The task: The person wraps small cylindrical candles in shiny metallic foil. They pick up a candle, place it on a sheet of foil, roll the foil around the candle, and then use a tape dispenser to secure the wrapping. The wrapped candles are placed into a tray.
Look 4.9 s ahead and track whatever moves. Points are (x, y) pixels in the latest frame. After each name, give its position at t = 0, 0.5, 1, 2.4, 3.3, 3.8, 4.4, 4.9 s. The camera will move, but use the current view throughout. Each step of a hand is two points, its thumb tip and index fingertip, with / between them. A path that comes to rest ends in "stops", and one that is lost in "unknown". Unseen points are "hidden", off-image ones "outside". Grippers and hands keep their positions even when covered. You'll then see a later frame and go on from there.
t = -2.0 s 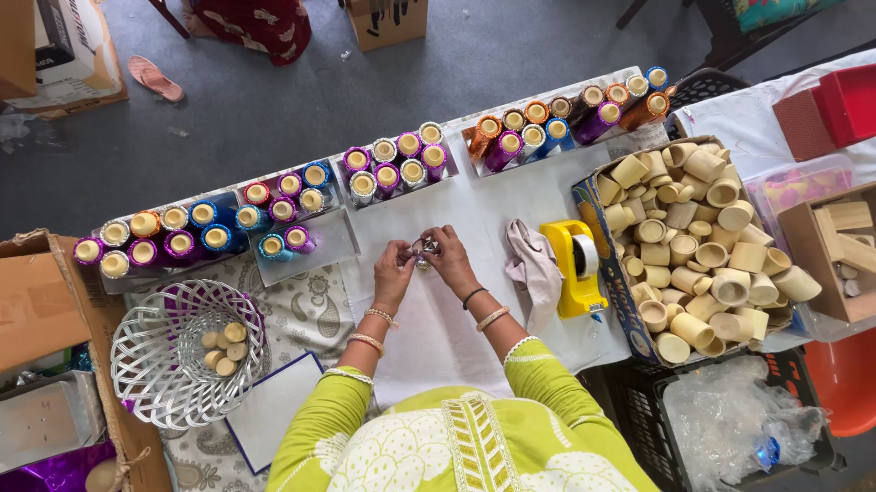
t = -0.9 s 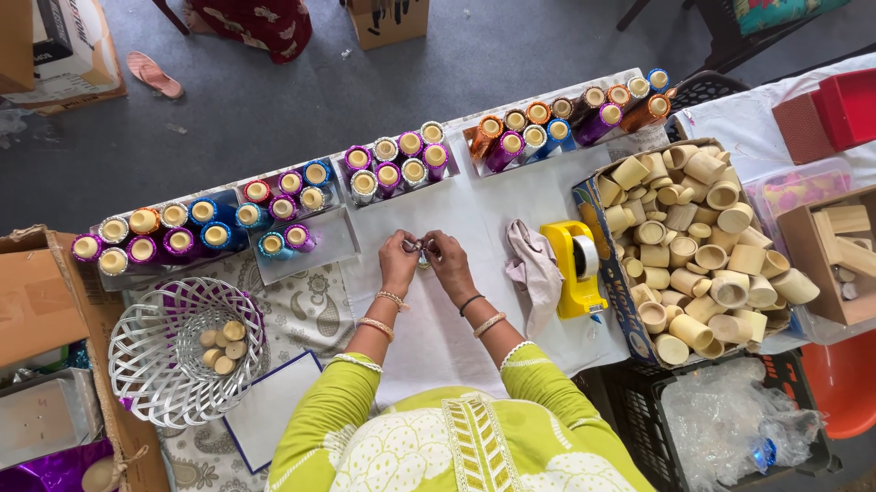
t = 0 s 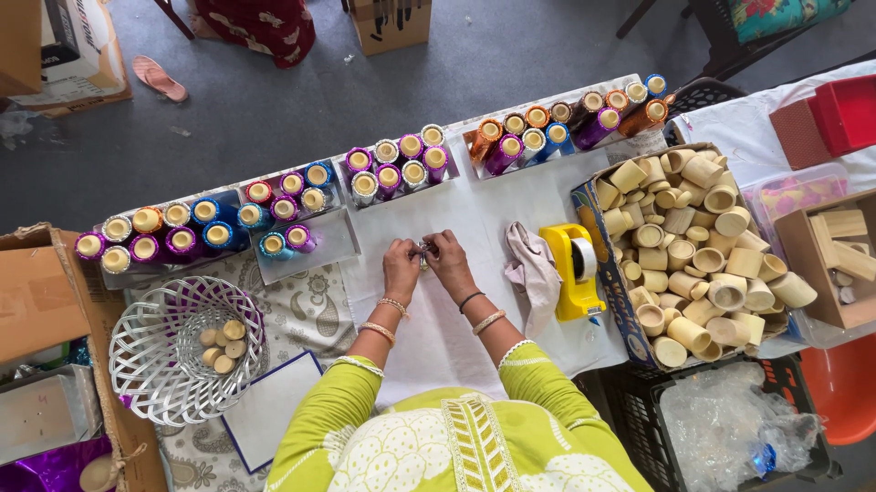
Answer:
left hand: (417, 253)/(417, 250) (416, 253)/(416, 251) (419, 263)/(423, 254) (410, 275)/(424, 254) (413, 275)/(423, 250) (410, 273)/(421, 247) (412, 265)/(423, 244) (414, 260)/(424, 238)
right hand: (427, 253)/(425, 240) (428, 255)/(424, 249) (428, 254)/(426, 251) (431, 251)/(427, 249) (433, 259)/(421, 243) (458, 260)/(461, 240) (593, 288)/(594, 287) (592, 279)/(597, 279)

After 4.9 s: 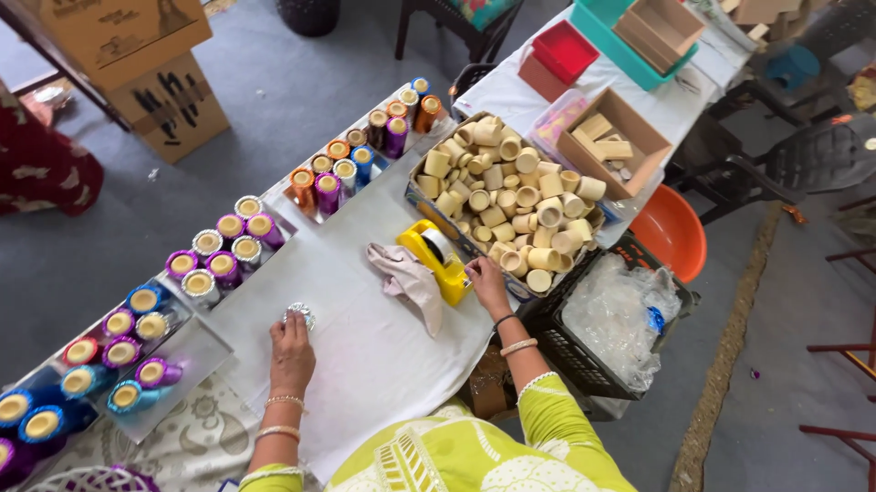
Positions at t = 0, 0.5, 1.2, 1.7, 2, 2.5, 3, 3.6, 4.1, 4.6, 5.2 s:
silver foil-wrapped candle: (298, 317) (299, 314) (304, 322) (309, 326) stops
left hand: (298, 339)/(298, 314) (299, 336)/(297, 310) (304, 347)/(303, 321) (310, 350)/(309, 323) (310, 351)/(308, 322) (309, 356)/(312, 326) (309, 359)/(312, 325) (311, 357)/(314, 324) (315, 356)/(315, 328) (314, 356)/(300, 326) (313, 334)/(302, 330)
right hand: (467, 269)/(470, 267) (471, 274)/(476, 272) (480, 292)/(481, 290) (477, 318)/(479, 318) (403, 345)/(405, 341) (308, 319)/(312, 315) (308, 320)/(311, 317) (312, 321)/(315, 317) (312, 323)/(313, 317) (313, 327)/(310, 318) (310, 316)/(311, 313)

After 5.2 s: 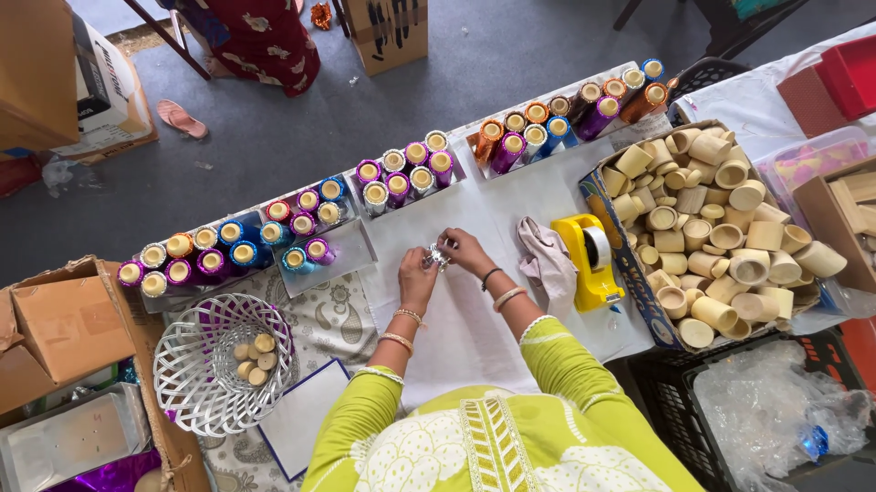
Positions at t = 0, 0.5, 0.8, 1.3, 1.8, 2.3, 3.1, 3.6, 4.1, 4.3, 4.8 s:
left hand: (436, 263)/(429, 255) (438, 264)/(430, 255) (433, 260)/(427, 248) (442, 261)/(431, 237) (444, 268)/(435, 241) (438, 262)/(435, 245) (443, 269)/(437, 258) (436, 275)/(446, 259) (428, 272)/(441, 247) stops
right hand: (438, 246)/(439, 244) (442, 262)/(443, 249) (439, 259)/(444, 246) (457, 251)/(459, 244) (444, 266)/(445, 236) (449, 261)/(448, 238) (458, 263)/(443, 244) (458, 260)/(443, 248) (462, 258)/(447, 246) (451, 240)/(444, 230) (444, 238)/(445, 237)

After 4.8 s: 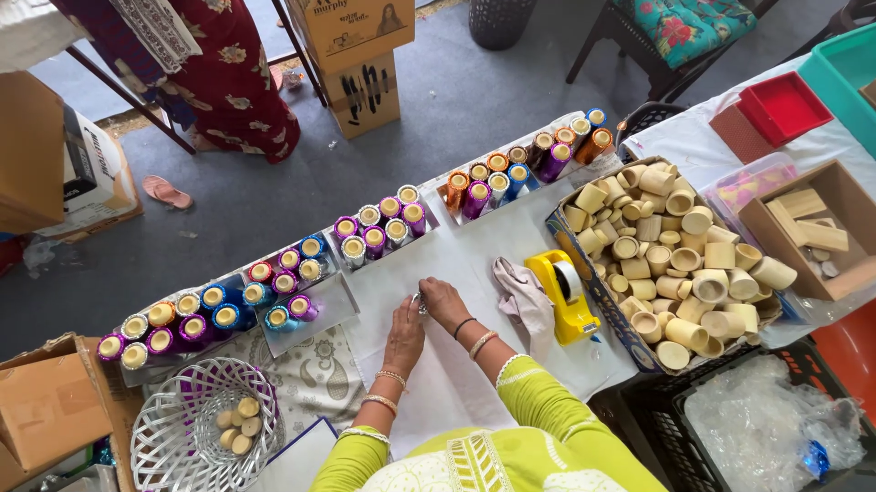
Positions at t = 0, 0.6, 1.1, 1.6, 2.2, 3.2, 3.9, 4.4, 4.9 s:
left hand: (417, 323)/(417, 299) (414, 326)/(416, 312) (412, 326)/(423, 311) (411, 327)/(422, 312) (415, 303)/(412, 301) (416, 321)/(422, 309) (430, 320)/(426, 308) stops
right hand: (424, 292)/(425, 291) (435, 309)/(430, 301) (430, 316)/(428, 314) (429, 316)/(427, 312) (429, 316)/(426, 314) (428, 315)/(426, 311) (433, 310)/(426, 305) stops

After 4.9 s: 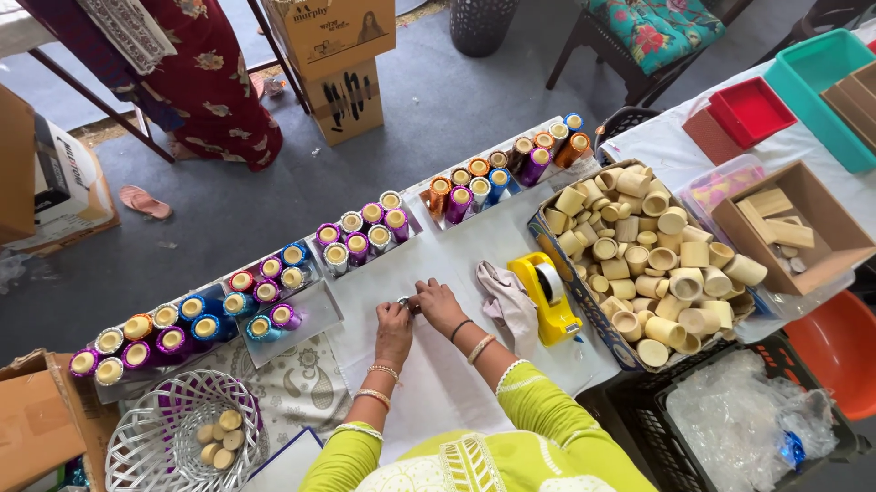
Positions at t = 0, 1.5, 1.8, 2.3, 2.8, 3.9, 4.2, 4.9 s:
right hand: (417, 308)/(415, 309) (579, 326)/(581, 320) (571, 325)/(573, 319) (575, 319)/(578, 317) (574, 330)/(581, 329) (427, 317)/(430, 312) (412, 320)/(410, 315) (413, 320)/(409, 318)

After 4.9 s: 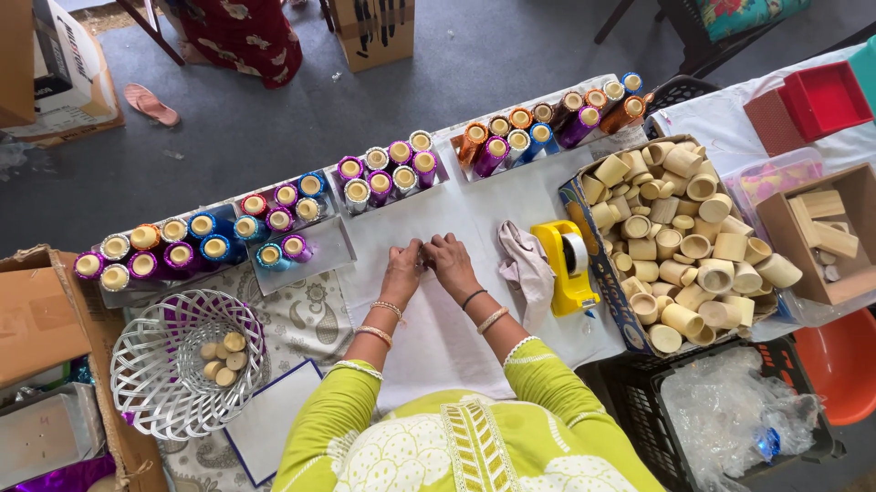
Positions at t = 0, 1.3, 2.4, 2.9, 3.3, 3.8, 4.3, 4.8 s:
small round wooden lid: hidden hidden hidden (485, 280) (447, 289) (455, 288) (427, 254) (421, 253)
pale pink cloth: (527, 268) (527, 268) (527, 268) (527, 268) (514, 253) (471, 306) (509, 284) (508, 285)
left hand: (422, 268)/(422, 246) (419, 268)/(425, 251) (426, 269)/(429, 251) (464, 277)/(475, 264) (435, 276)/(452, 275) (446, 291)/(458, 286) (433, 264)/(426, 244) (421, 259)/(419, 246)
right hand: (429, 261)/(426, 258) (432, 269)/(427, 254) (612, 254)/(617, 242) (494, 277)/(494, 272) (503, 273)/(502, 252) (463, 310)/(456, 292) (499, 295)/(502, 279) (497, 297)/(502, 280)

